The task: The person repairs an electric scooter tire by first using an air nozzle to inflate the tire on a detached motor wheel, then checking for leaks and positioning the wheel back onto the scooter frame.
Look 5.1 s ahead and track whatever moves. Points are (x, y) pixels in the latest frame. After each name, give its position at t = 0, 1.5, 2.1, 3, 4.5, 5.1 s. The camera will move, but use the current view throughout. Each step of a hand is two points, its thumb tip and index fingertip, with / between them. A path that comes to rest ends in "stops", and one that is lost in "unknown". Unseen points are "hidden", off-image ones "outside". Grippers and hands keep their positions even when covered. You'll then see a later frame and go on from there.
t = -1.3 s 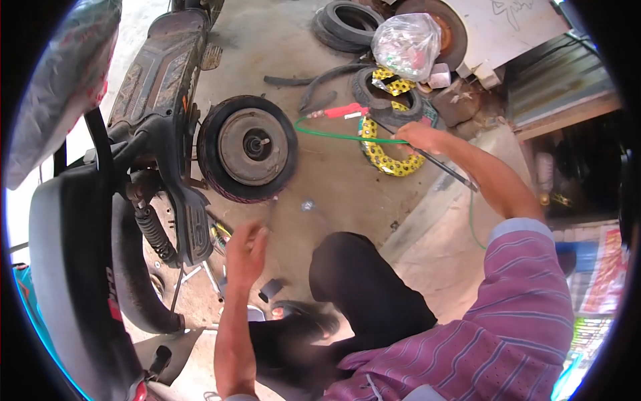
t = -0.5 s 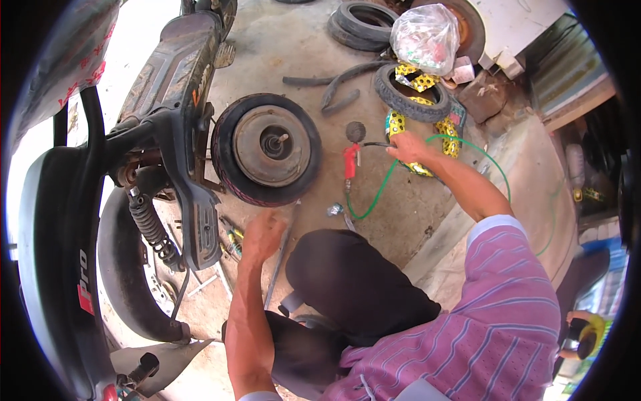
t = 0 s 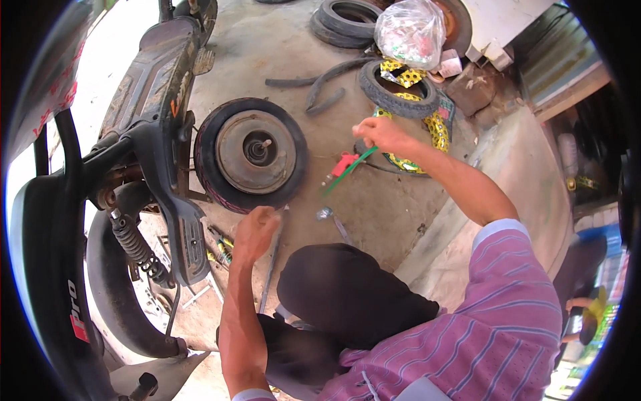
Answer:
red tire inflator gun with pressure gauge: (345, 163) (345, 166) (355, 160) hidden hidden (237, 284)
green air hose: (363, 158) (404, 203) (371, 251) (348, 159) (342, 174) (330, 219)
left hand: (274, 217)/(270, 209) (260, 245)/(254, 235) (269, 232)/(263, 224) (290, 183)/(284, 167) (279, 217)/(277, 215) (295, 235)/(284, 226)
right hand: (356, 130)/(361, 139) (335, 213)/(340, 216) (336, 174)/(337, 179) (328, 106)/(332, 126) (321, 109)/(312, 114) (283, 227)/(299, 222)

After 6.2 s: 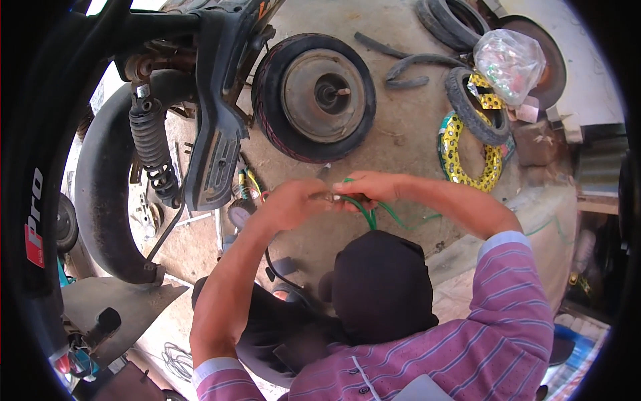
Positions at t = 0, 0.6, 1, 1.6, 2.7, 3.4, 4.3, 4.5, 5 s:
red tire inflator gun with pressure gauge: (245, 212) (246, 212) (256, 206) (259, 202) (249, 219) (246, 220) (244, 221) (245, 210) (269, 187)
green air hose: (379, 209) (347, 199) (384, 212) (392, 211) (400, 153) (391, 157) (407, 161) (405, 190) (359, 203)
left hand: (326, 207)/(325, 197) (329, 209)/(327, 200) (335, 209)/(334, 197) (333, 207)/(332, 197) (332, 206)/(333, 196) (333, 200)/(330, 199) (317, 187)/(315, 189) (303, 182)/(303, 173) (319, 165)/(327, 173)
right hand: (334, 192)/(343, 210) (335, 209)/(343, 199) (341, 202)/(349, 211) (339, 199)/(345, 214) (345, 202)/(350, 195) (347, 198)/(351, 192) (350, 177)/(353, 173) (346, 159)/(343, 165) (352, 133)/(337, 135)

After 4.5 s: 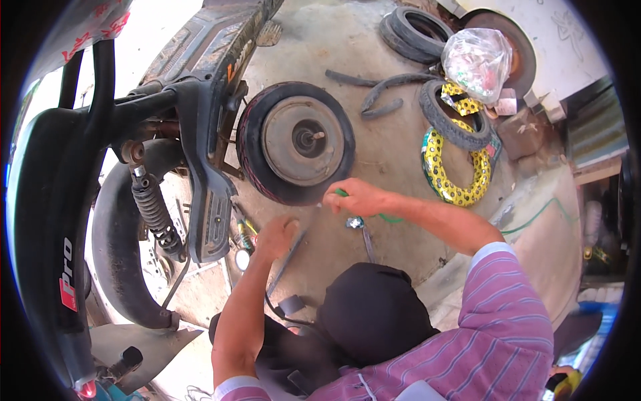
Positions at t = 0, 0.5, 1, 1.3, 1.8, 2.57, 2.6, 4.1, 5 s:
red tire inflator gun with pressure gauge: (246, 257) (265, 233) stops
green air hose: (389, 218) (348, 237) (350, 237) (353, 237) (351, 241) (348, 244) (349, 244) (396, 229) (373, 240)
left hand: (295, 225)/(294, 217) (306, 208)/(315, 213) (312, 210)/(319, 216) (312, 206)/(319, 210) (314, 203)/(320, 215) (314, 206)/(315, 213) (313, 206)/(315, 214) (311, 194)/(311, 193) (307, 224)/(312, 223)
right hand: (328, 199)/(327, 204) (330, 173)/(317, 178) (334, 182)/(325, 183) (331, 181)/(324, 185) (328, 193)/(319, 198) (324, 193)/(321, 198) (323, 193)/(320, 198) (330, 179)/(325, 172) (348, 177)/(344, 186)

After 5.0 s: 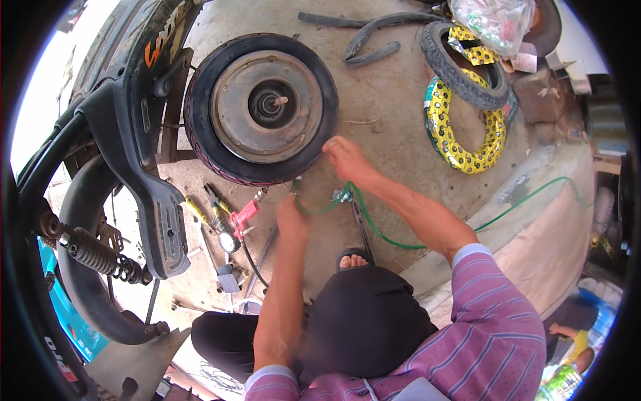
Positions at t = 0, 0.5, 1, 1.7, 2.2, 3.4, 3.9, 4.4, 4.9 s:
green air hose: (365, 214) (385, 204) (323, 179) (320, 173) (319, 176) (319, 177) (317, 176) (317, 179) (352, 180)
left hand: (288, 195)/(295, 194) (280, 173)/(285, 171) (287, 158)/(284, 157) (285, 150)/(283, 152) (290, 147)/(287, 146) (295, 143)/(289, 146) stops
right hand: (329, 143)/(326, 153) (303, 148)/(297, 138) (306, 139)/(303, 132) (306, 139)/(304, 132) (304, 139)/(304, 133) (304, 141)/(307, 136) (304, 138)/(304, 133) (305, 140)/(303, 135) (334, 132)/(325, 124)

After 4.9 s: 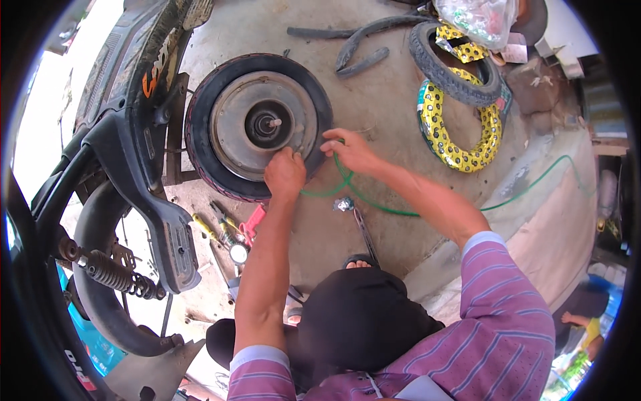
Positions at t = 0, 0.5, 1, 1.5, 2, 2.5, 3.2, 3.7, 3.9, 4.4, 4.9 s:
green air hose: (353, 188) (355, 195) (337, 207) (325, 198) (325, 185) (320, 188) (330, 212) (321, 222) (325, 211) (327, 208) (326, 217)
scooter motor wheel with black tire: (259, 126) (259, 126) (259, 126) (259, 126) (259, 126) (256, 128) (263, 150) (260, 158) (264, 148) stops
left hand: (297, 153)/(291, 157) (297, 153)/(291, 156) (298, 153)/(291, 157) (297, 154)/(291, 158) (298, 153)/(293, 153) (225, 183)/(228, 173) (228, 194)/(234, 190) (204, 221)/(214, 207) (206, 206)/(222, 187) (198, 192)/(218, 174) (240, 235)/(248, 238)
right hand: (332, 144)/(324, 136) (345, 148)/(337, 151) (337, 154)/(329, 156) (308, 158)/(306, 148) (302, 157)/(299, 149) (299, 156)/(298, 147) (307, 176)/(305, 167) (301, 192)/(299, 185) (306, 177)/(303, 170) (307, 173)/(306, 166) (307, 182)/(306, 174)

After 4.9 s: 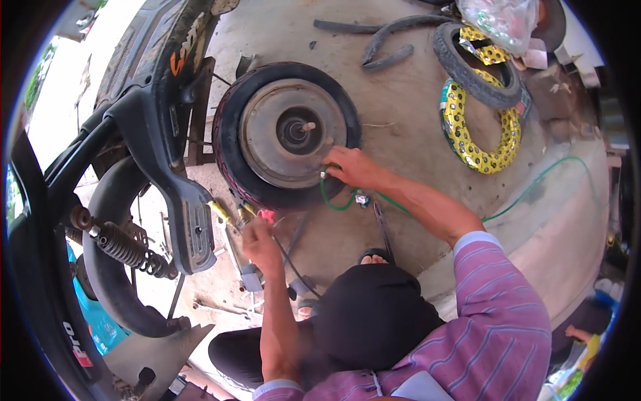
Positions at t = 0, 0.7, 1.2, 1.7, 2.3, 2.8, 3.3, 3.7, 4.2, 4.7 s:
green air hose: (346, 208) (385, 202) (375, 212) (368, 219) (353, 221) (353, 220) (351, 220) (348, 218) (358, 212) (361, 214)
left hand: (258, 220)/(265, 224) (326, 167)/(322, 164) stops
right hand: (329, 172)/(328, 163) (329, 170)/(328, 159) (377, 176)/(378, 169) (368, 188)/(365, 175) (369, 181)/(363, 173) (373, 174)/(363, 166) (370, 171)/(360, 162) (369, 171)/(358, 162) (375, 156)/(367, 172) (367, 158)/(366, 181)

